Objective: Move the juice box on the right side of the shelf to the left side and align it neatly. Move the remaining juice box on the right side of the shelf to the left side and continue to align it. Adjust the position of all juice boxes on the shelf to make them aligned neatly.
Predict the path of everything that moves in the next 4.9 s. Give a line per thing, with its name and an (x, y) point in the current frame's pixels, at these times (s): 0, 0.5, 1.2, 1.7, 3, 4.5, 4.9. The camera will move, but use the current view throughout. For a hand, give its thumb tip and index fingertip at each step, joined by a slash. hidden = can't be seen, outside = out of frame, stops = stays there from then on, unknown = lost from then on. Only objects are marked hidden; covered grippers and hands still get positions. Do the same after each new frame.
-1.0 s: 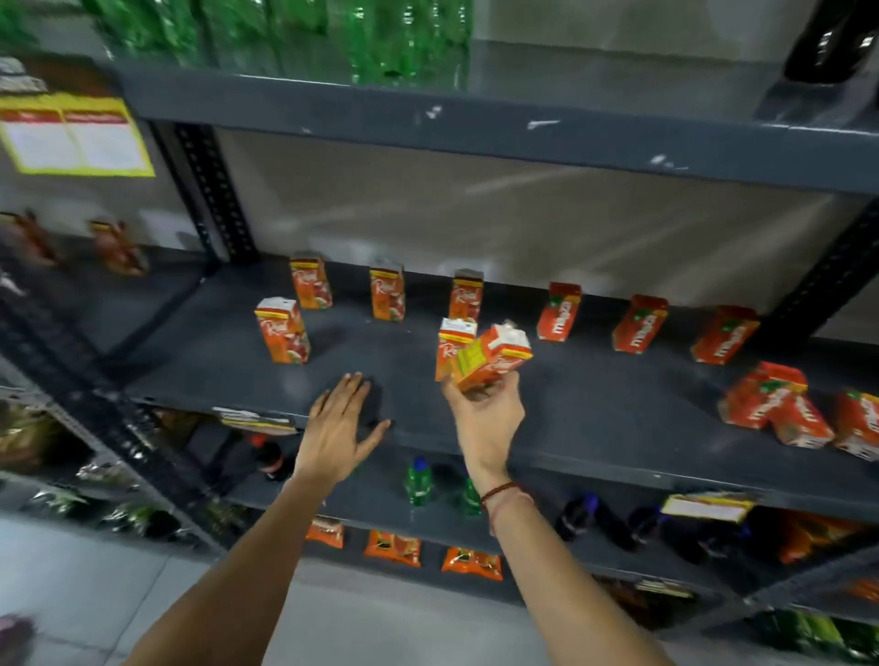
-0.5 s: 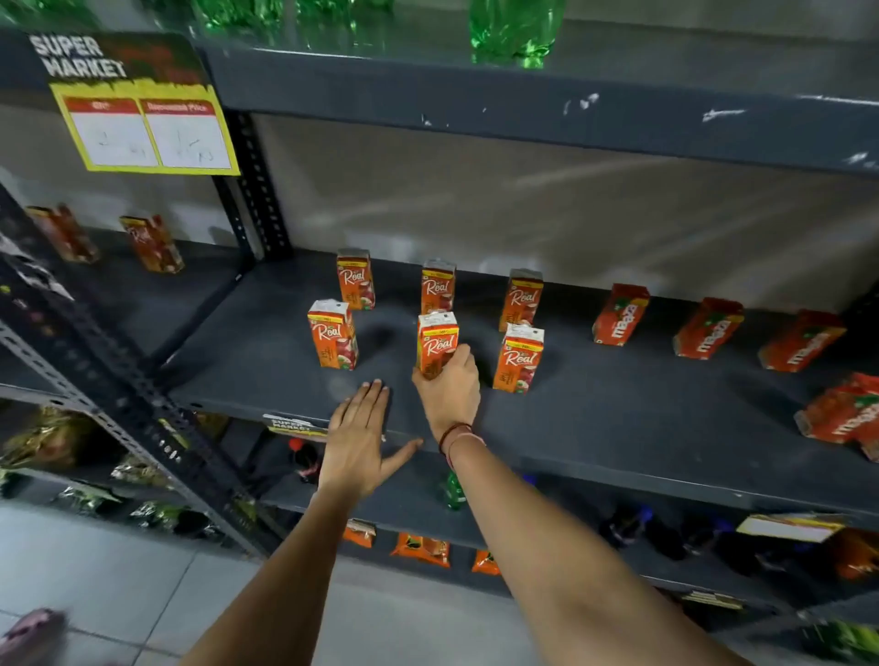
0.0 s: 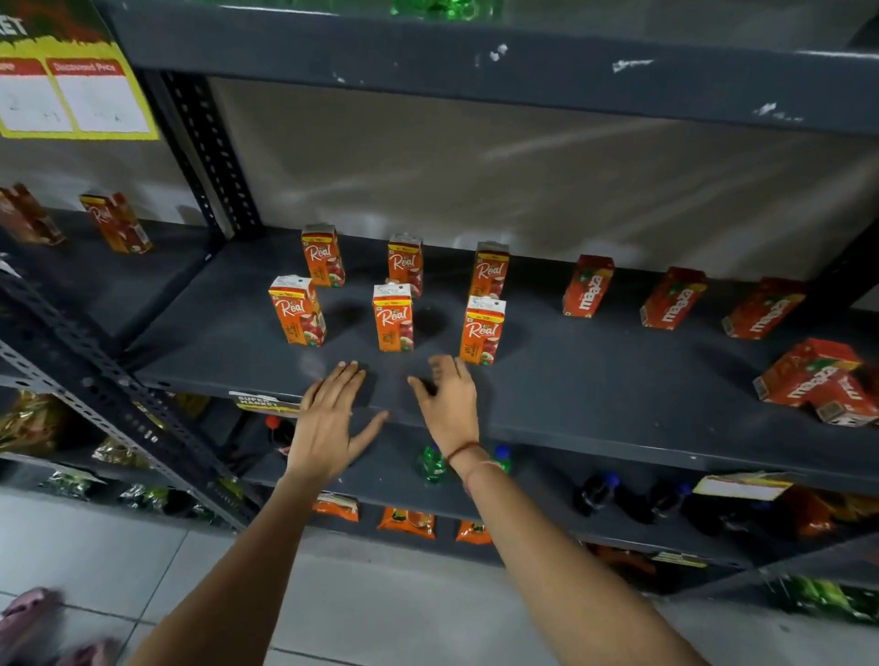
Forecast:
red Maaza juice box: (843, 401) (843, 401) (863, 395) (750, 366) (714, 359) stops
red Maaza juice box: outside outside outside outside outside (600, 343) (593, 345)
left hand: (385, 404)/(361, 377) (613, 421)/(595, 385) (649, 427)/(614, 391) (670, 457)/(619, 384) (666, 455)/(616, 386) (629, 377)/(564, 355) (611, 375)/(576, 370)
right hand: (414, 376)/(431, 360) (753, 409)/(769, 402) (848, 401)/(862, 422) (709, 371)/(750, 371) outside (674, 385)/(732, 380) (675, 376)/(709, 382)

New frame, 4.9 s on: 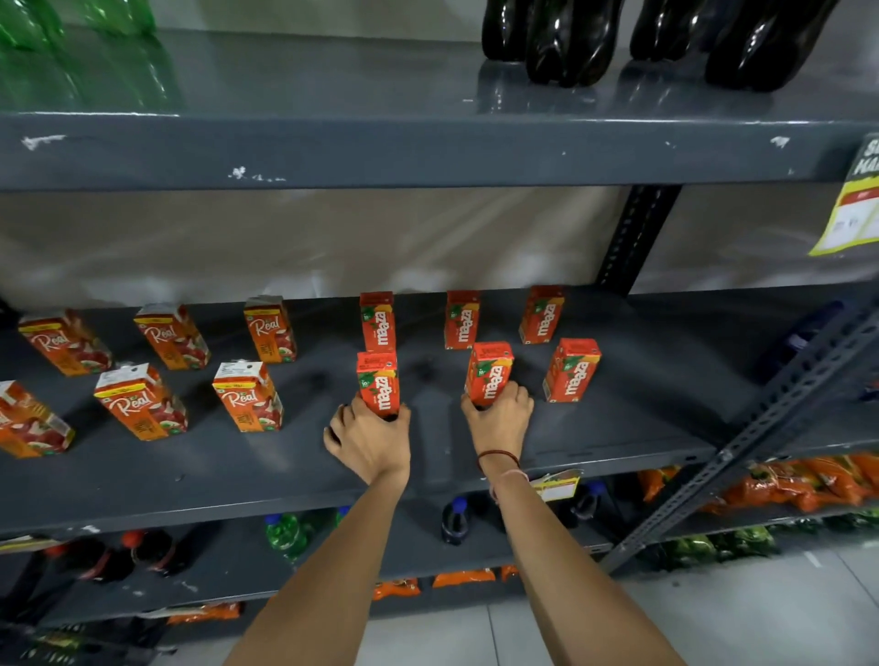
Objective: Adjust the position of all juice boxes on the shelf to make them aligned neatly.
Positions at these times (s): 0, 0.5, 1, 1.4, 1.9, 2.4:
left hand: (403, 409)/(370, 411) (408, 414)/(375, 414) (409, 416)/(373, 415) (408, 414)/(372, 415) (253, 454)/(227, 443) (190, 425)/(135, 425)
right hand: (465, 396)/(498, 394) (455, 399)/(493, 394) (531, 404)/(591, 399) (544, 399)/(578, 401) (448, 442)/(467, 439) (220, 433)/(273, 413)

